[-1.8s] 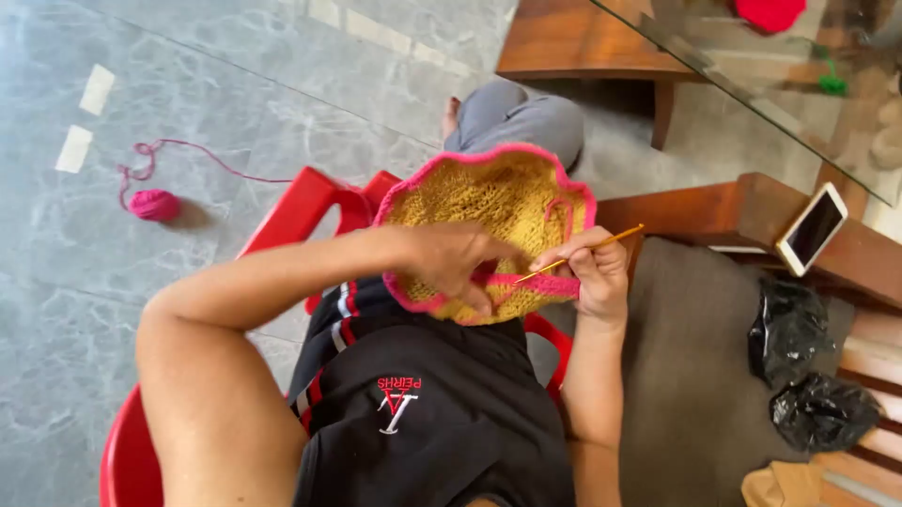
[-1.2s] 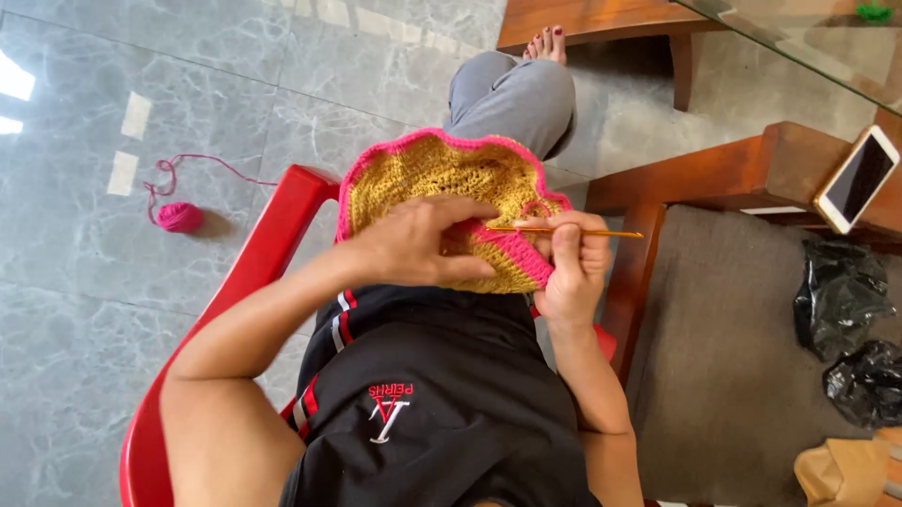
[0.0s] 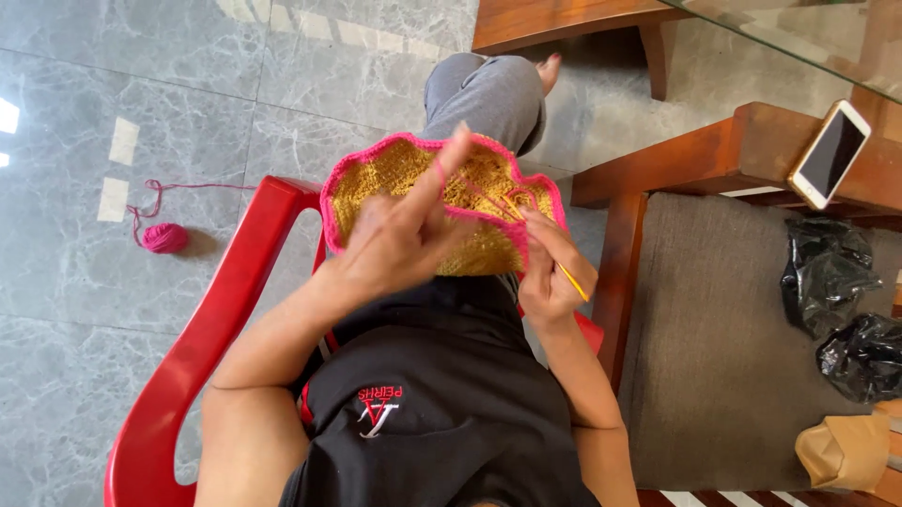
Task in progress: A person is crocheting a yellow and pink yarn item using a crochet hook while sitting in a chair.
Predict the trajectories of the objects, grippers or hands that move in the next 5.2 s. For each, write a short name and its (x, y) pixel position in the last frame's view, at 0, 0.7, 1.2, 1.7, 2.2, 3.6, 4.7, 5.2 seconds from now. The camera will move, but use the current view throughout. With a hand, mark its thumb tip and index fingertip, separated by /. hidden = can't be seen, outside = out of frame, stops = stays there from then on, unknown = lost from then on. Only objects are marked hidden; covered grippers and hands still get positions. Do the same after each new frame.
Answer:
gold crochet hook: (550, 253) (550, 270) (559, 270) (548, 283) (530, 274) (548, 306) (552, 262) (525, 274)
left hand: (470, 227)/(458, 134) (473, 248)/(439, 254) (491, 253)/(473, 252) (493, 288)/(461, 141) (501, 274)/(453, 152) (485, 270)/(491, 183) (484, 287)/(482, 151) (505, 268)/(451, 149)
right hand: (529, 232)/(526, 224) (532, 249)/(529, 240) (549, 264)/(549, 255) (549, 284)/(543, 275) (516, 263)/(514, 257) (536, 308)/(529, 288) (562, 260)/(545, 259) (508, 264)/(510, 255)

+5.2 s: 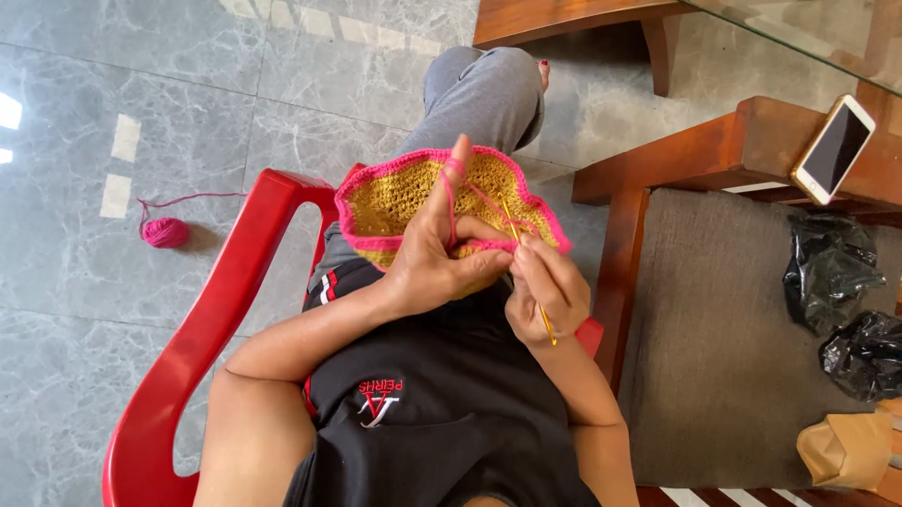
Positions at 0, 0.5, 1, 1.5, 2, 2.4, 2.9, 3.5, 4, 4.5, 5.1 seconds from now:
gold crochet hook: (528, 270) (571, 291) (531, 273) (565, 302) (570, 287) (557, 267) (555, 270) (549, 302) (557, 305) (555, 264) (559, 269)
left hand: (508, 264)/(455, 144) (489, 264)/(473, 147) (517, 274)/(499, 169) (479, 265)/(496, 187) (475, 266)/(505, 209) (503, 277)/(508, 189) (491, 270)/(506, 202) (482, 252)/(492, 201) (482, 253)/(482, 220) (503, 269)/(505, 237) (516, 287)/(495, 155)
right hand: (511, 260)/(514, 251) (577, 298)/(559, 282) (516, 267)/(517, 260) (567, 309)/(559, 288) (583, 292)/(562, 281) (563, 263)/(547, 257) (558, 258)/(542, 262) (526, 286)/(525, 283) (551, 299)/(549, 288) (567, 263)/(548, 260) (571, 276)/(557, 267)

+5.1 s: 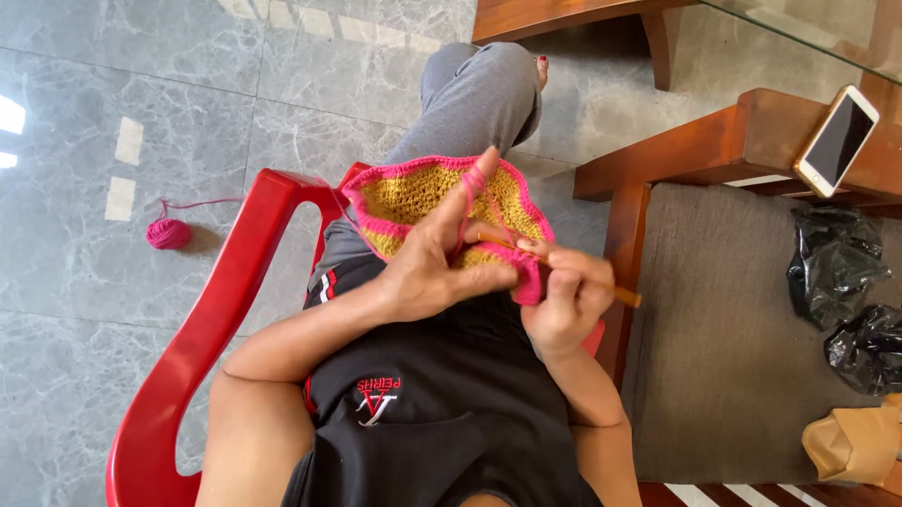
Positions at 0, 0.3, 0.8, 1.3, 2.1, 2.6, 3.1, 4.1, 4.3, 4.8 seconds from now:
yellow crochet piece with pink trim: (451, 220) (452, 217) (444, 225) (449, 225) (457, 235) (460, 237) (454, 221) (453, 229) stops
gold crochet hook: (558, 266) (526, 276) (568, 291) (556, 259) (568, 279) (578, 282) (541, 281) (552, 307) (557, 318) (555, 262)
left hand: (515, 284)/(493, 152) (514, 276)/(497, 165) (479, 263)/(492, 192) (496, 272)/(511, 211) (478, 251)/(455, 124) (438, 238)/(485, 211) (523, 283)/(511, 175) (489, 251)/(502, 184) (482, 255)/(501, 188) (511, 263)/(523, 195)
right hand: (570, 272)/(557, 263) (512, 273)/(514, 264) (571, 296)/(555, 278) (576, 256)/(555, 253) (575, 279)/(560, 274) (597, 279)/(575, 274) (528, 276)/(533, 272) (543, 315)/(546, 299) (555, 328)/(553, 307) (562, 261)/(549, 256)

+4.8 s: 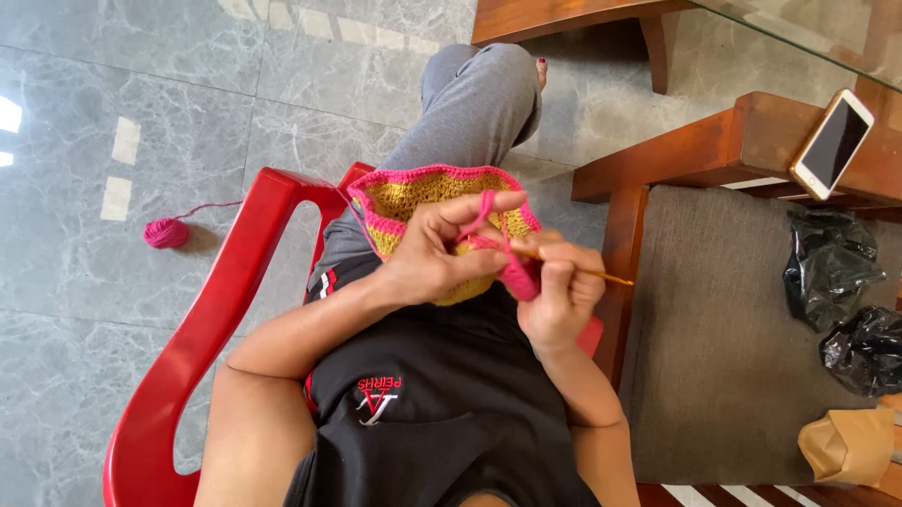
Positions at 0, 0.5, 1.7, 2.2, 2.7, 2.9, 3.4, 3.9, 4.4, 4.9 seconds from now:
yellow crochet piece with pink trim: (448, 228) (467, 241) (451, 237) (457, 230) (455, 232) (455, 233) (467, 241) (456, 228) (455, 231) (449, 234)
gold crochet hook: (554, 262) (566, 248) (570, 249) (524, 282) (569, 300) (581, 262) (567, 258) (546, 284) (546, 301) (551, 263)
left hand: (510, 263)/(522, 195) (446, 196)/(429, 205) (480, 268)/(496, 195) (486, 252)/(494, 191) (479, 251)/(483, 212) (486, 256)/(491, 225) (461, 217)/(449, 214) (515, 270)/(479, 154) (501, 282)/(501, 167) (507, 274)/(518, 193)
right hand: (561, 261)/(548, 256) (584, 239)/(567, 242) (592, 241)/(570, 242) (496, 278)/(503, 273) (568, 299)/(562, 280) (602, 259)/(584, 251) (578, 254)/(559, 258) (530, 281)/(531, 275) (537, 312)/(533, 291) (563, 267)/(546, 259)

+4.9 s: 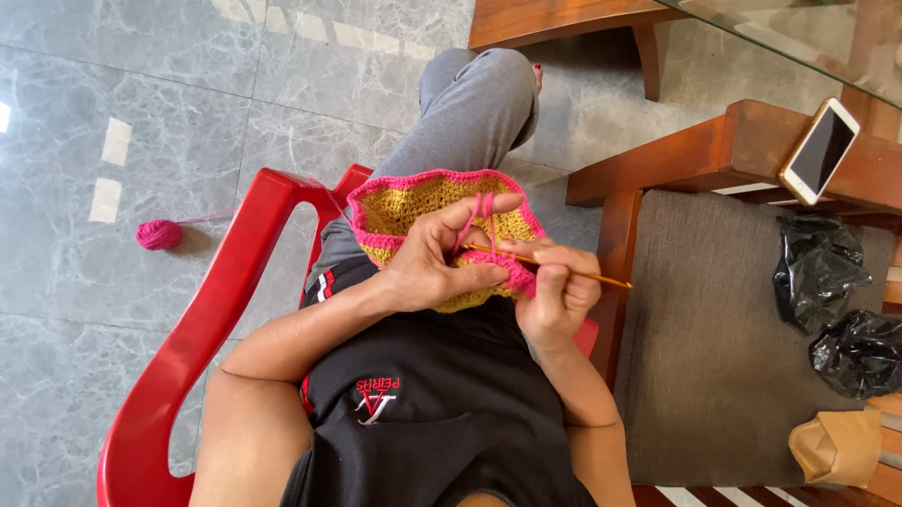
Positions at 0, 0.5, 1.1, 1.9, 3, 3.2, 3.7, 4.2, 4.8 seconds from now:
gold crochet hook: (550, 265) (572, 257) (530, 277) (577, 293) (579, 272) (572, 256) (568, 254) (574, 261) (524, 277)
left hand: (506, 275)/(518, 195) (445, 246)/(443, 264) (523, 281)/(495, 159) (479, 257)/(500, 198) (503, 262)/(514, 194) (488, 259)/(500, 203) (498, 251)/(504, 189) (483, 262)/(496, 224) (501, 261)/(499, 225)
right hand: (561, 269)/(544, 261) (595, 250)/(576, 250) (520, 272)/(522, 269) (592, 302)/(574, 285) (568, 266)/(563, 262) (591, 254)/(572, 250) (568, 244)/(556, 244) (594, 257)/(573, 256) (512, 273)/(511, 265)

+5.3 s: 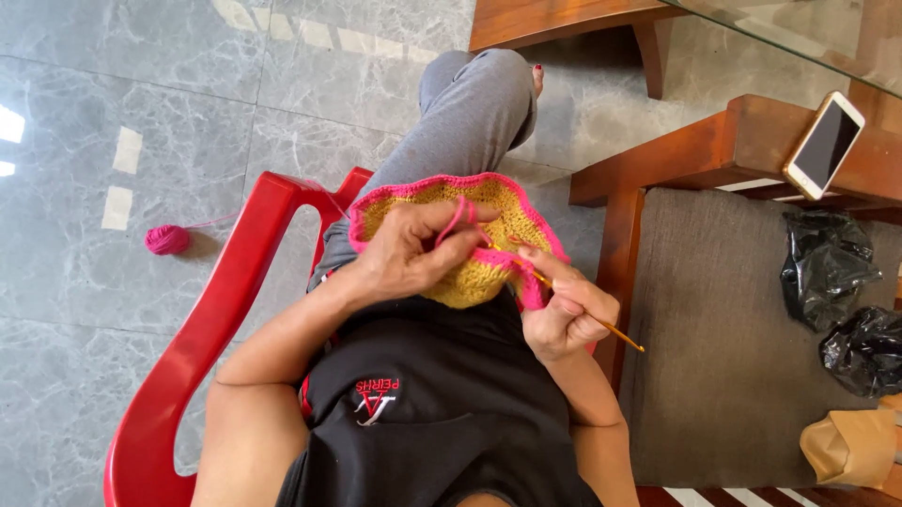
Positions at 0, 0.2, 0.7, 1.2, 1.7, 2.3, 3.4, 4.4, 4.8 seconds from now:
yellow crochet piece with pink trim: (459, 237) (464, 241) (462, 234) (461, 235) (460, 235) (461, 236) (455, 235) (453, 239) (503, 140)
gold crochet hook: (575, 300) (579, 300) (546, 307) (551, 299) (567, 295) (548, 310) (532, 309) (556, 251) (626, 36)
left hand: (477, 239)/(496, 222) (471, 236)/(460, 241) (497, 276)/(491, 188) (495, 267)/(495, 194) (487, 262)/(483, 220) (483, 254)/(478, 221) (487, 252)/(483, 184) (502, 268)/(507, 220) (514, 84)/(519, 42)
right hand: (575, 312)/(560, 289) (583, 308)/(561, 287) (534, 310)/(540, 289) (547, 319)/(541, 289) (584, 292)/(563, 282) (543, 319)/(540, 295) (516, 314)/(521, 293) (561, 249)/(540, 244) outside/(613, 31)

